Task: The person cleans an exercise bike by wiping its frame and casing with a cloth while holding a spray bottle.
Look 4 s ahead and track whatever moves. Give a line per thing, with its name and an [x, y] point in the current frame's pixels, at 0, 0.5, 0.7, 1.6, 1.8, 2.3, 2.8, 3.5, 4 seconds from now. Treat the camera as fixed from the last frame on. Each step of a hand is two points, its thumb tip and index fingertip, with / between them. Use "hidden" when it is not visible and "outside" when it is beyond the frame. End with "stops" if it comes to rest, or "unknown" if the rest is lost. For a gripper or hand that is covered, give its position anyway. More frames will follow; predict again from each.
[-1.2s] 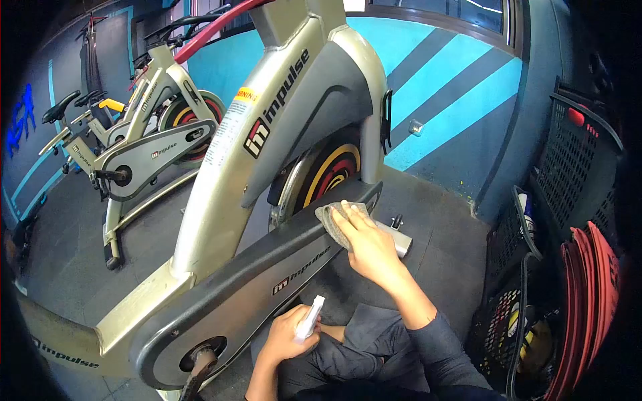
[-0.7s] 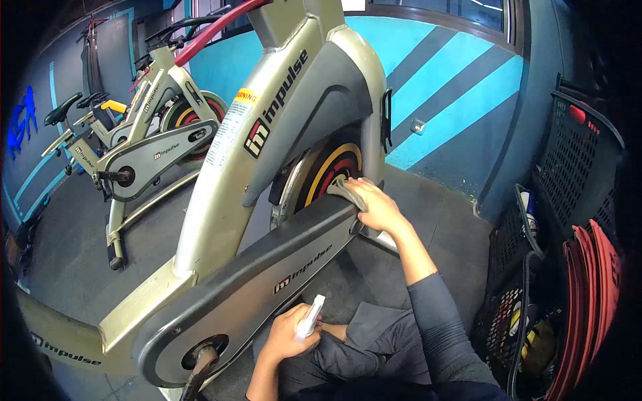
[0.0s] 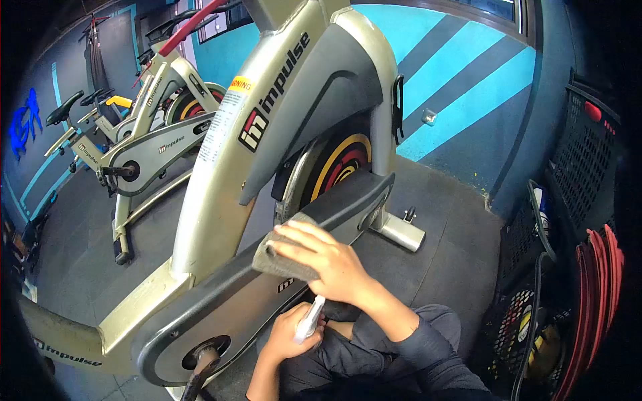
gray cleaning cloth: [284, 253] [361, 187] [337, 204] [369, 191] [355, 203] [284, 258] [364, 198] [352, 203] [350, 214]
right hand: [314, 269]/[275, 244] [378, 199]/[360, 178] [357, 219]/[333, 195] [375, 208]/[368, 179] [363, 225]/[354, 189] [309, 275]/[273, 248] [367, 212]/[362, 180] [361, 220]/[349, 185] [358, 235]/[346, 197]

